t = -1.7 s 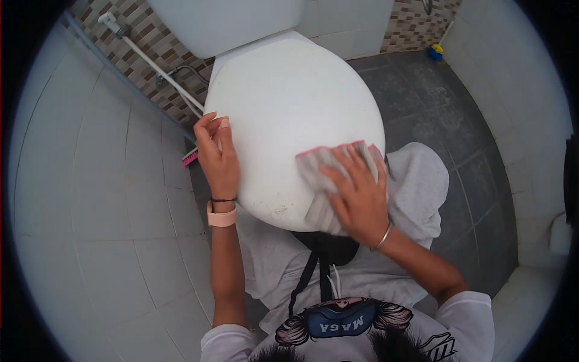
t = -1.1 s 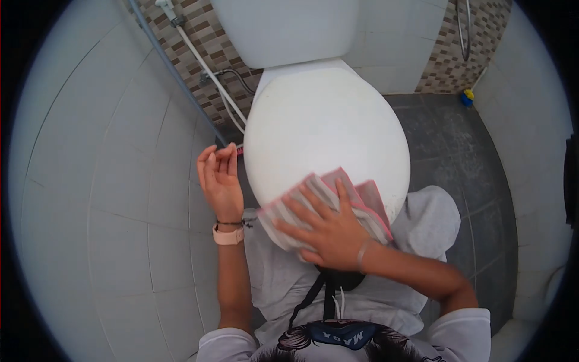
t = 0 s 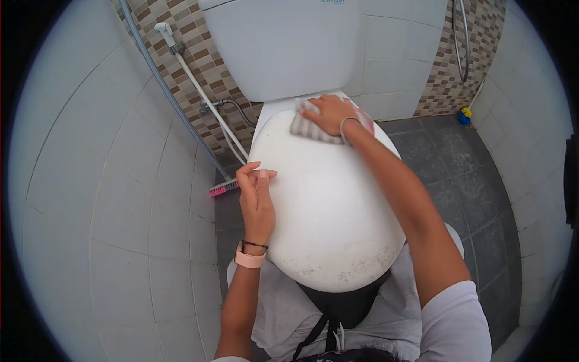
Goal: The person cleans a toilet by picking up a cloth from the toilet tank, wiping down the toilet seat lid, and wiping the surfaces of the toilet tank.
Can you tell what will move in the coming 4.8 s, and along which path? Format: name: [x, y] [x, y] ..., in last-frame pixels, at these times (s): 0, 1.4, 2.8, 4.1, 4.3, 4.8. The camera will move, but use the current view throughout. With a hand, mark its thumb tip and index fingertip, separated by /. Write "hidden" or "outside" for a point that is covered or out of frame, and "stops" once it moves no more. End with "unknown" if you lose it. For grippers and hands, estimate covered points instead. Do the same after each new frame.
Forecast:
grey striped cloth with pink trim: [329, 121] [349, 135] [346, 170] [273, 189] [282, 144] [370, 159]
left hand: [260, 171]/[261, 165] [256, 174]/[258, 169] [248, 178]/[251, 171] [188, 211]/[192, 198] [232, 182]/[237, 177] [279, 173]/[274, 172]
right hand: [302, 113]/[309, 101] [322, 133]/[322, 114] [314, 168]/[318, 140] [241, 204]/[240, 186] [252, 147]/[255, 133] [349, 155]/[354, 129]

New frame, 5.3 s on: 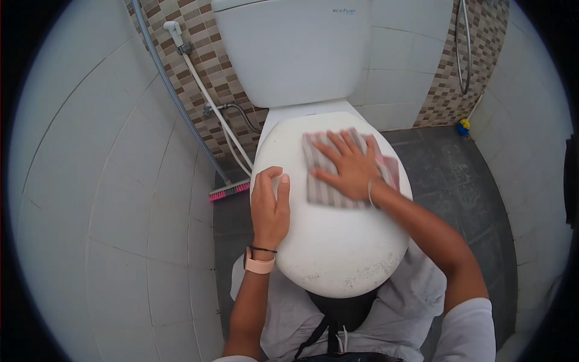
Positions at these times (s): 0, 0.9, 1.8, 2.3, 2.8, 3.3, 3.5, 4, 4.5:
grey striped cloth with pink trim: [346, 168] [307, 176] [369, 209] [311, 151] [332, 196] [330, 164] [335, 168] [337, 185] [337, 184]
left hand: [284, 176]/[279, 173] [278, 176]/[266, 163] [281, 177]/[270, 168] [282, 178]/[270, 168] [295, 186]/[284, 172] [304, 186]/[288, 163] [298, 181]/[283, 161] [300, 183]/[284, 162] [354, 209]/[358, 180]
right hand: [315, 173]/[319, 142] [276, 190]/[273, 155] [341, 216]/[348, 178] [275, 159]/[282, 129] [304, 206]/[303, 172] [310, 161]/[306, 139] [314, 163]/[316, 140] [370, 140]/[363, 132] [367, 139]/[362, 128]

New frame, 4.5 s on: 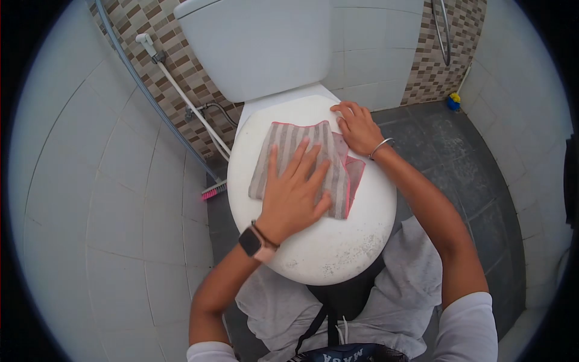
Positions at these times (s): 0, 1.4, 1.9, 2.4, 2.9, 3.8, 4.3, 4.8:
grey striped cloth with pink trim: [306, 168] [288, 140] [297, 150] [279, 161] [261, 171] [336, 231] [335, 146] [357, 133]
left hand: [326, 192]/[327, 162] [310, 156]/[290, 117] [298, 151]/[291, 127] [271, 159]/[271, 136] [248, 174]/[243, 153] [312, 204]/[307, 166] [295, 187]/[286, 156] [296, 186]/[290, 157]
right hand: [339, 120]/[334, 109] [300, 123]/[293, 112] [304, 146]/[299, 126] [277, 158]/[281, 133] [253, 171]/[249, 148] [341, 229]/[358, 204] [309, 149]/[313, 118] [348, 119]/[347, 102]

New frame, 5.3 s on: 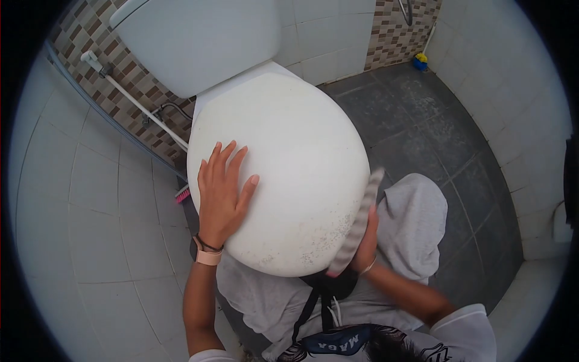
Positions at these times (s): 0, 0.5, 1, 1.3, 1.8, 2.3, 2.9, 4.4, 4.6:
grey striped cloth with pink trim: [357, 224] [352, 167] [308, 235] [255, 234] [210, 152] [243, 107] [300, 200] [299, 188] [279, 164]
left hand: [254, 178]/[243, 151] [253, 177]/[240, 152] [242, 176]/[230, 153] [166, 204]/[162, 190] [176, 215]/[171, 200] [209, 178]/[204, 167] [199, 180]/[200, 168] [217, 175]/[203, 159] [219, 174]/[206, 159]
right hand: [368, 206]/[359, 193] [346, 141]/[354, 124] [296, 273]/[282, 242] [247, 271]/[220, 253] [183, 172]/[187, 155] [209, 109]/[221, 93] [281, 224]/[267, 183] [279, 214]/[263, 178] [255, 191]/[240, 156]

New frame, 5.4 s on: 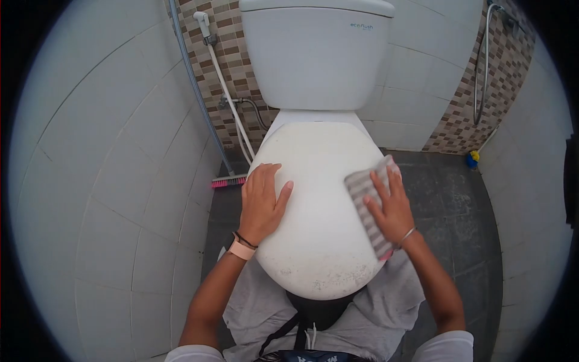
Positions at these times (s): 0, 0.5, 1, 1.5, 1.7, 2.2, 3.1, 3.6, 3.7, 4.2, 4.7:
grey striped cloth with pink trim: [374, 205] [351, 171] [304, 185] [346, 177] [335, 152] [277, 176] [369, 224] [344, 175] [324, 201] [350, 253] [350, 162]
left hand: [290, 185]/[278, 166] [291, 186]/[280, 167] [277, 180]/[266, 162] [275, 179]/[265, 162] [277, 180]/[266, 161] [278, 182]/[262, 159] [283, 184]/[265, 163] [277, 168]/[264, 163] [278, 168]/[264, 165] [281, 176]/[267, 168] [285, 178]/[270, 160]
right hand: [364, 202]/[373, 173] [328, 168]/[334, 142] [271, 190]/[270, 162] [323, 180]/[328, 151] [306, 145]/[318, 122] [253, 188]/[247, 162] [362, 238]/[362, 205] [318, 168]/[327, 142] [293, 204]/[297, 171] [327, 275]/[329, 242] [330, 152]/[341, 128]

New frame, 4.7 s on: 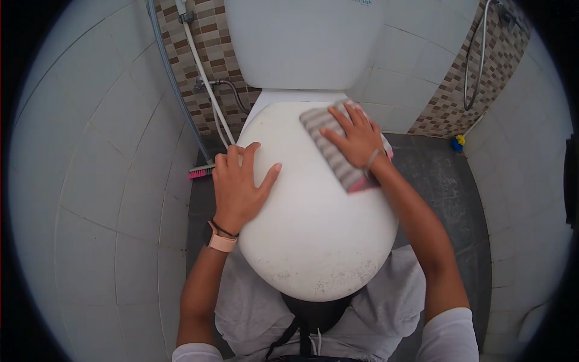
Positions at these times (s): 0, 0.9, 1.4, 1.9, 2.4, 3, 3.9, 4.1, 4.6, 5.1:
grey striped cloth with pink trim: [345, 146] [293, 182] [287, 143] [318, 129] [295, 144] [305, 157] [325, 137] [318, 158] [314, 138] [306, 155]
left hand: [275, 167]/[256, 146] [245, 160]/[240, 143] [291, 141]/[278, 121] [322, 118]/[320, 103] [305, 133]/[296, 123] [312, 142]/[310, 137] [329, 132]/[328, 111] [331, 142]/[323, 136] [321, 133]/[314, 118] [295, 149]/[298, 128]
right hand: [323, 135]/[334, 109] [256, 190]/[259, 146] [283, 123]/[288, 99] [328, 114]/[328, 103] [310, 129]/[304, 116] [329, 137]/[329, 138] [340, 124]/[339, 123] [343, 141]/[342, 141] [336, 128]/[333, 126] [314, 141]/[314, 138]

